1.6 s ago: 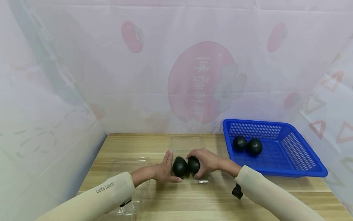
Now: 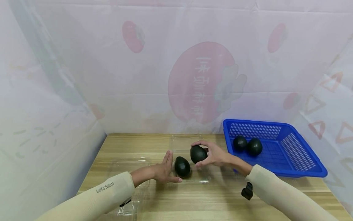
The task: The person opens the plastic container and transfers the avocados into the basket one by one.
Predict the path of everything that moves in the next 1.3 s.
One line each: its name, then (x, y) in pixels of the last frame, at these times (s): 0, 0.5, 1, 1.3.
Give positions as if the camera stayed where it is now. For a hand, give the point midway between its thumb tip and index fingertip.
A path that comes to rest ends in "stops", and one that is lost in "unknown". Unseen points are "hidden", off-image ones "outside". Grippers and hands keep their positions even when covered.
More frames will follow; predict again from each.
dark green avocado: (199, 154) (204, 151) (210, 147) (215, 145)
right hand: (188, 155) (194, 151) (200, 148) (204, 145)

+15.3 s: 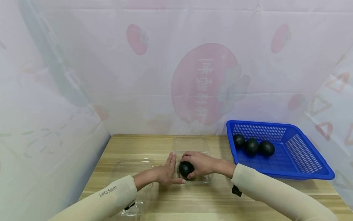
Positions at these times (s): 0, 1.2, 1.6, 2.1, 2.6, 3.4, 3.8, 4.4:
dark green avocado: (187, 169) (193, 170) (194, 170) (194, 170) (195, 169) (195, 166) (196, 162) (200, 158)
right hand: (179, 169) (187, 172) (187, 174) (187, 173) (187, 172) (186, 167) (186, 164) (190, 159)

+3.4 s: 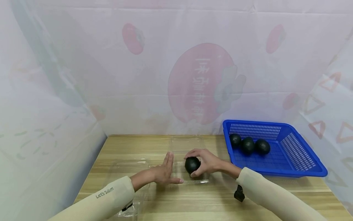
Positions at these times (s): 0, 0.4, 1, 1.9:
dark green avocado: (192, 165) (193, 162) (197, 157) (215, 146)
right hand: (183, 167) (183, 164) (187, 159) (205, 147)

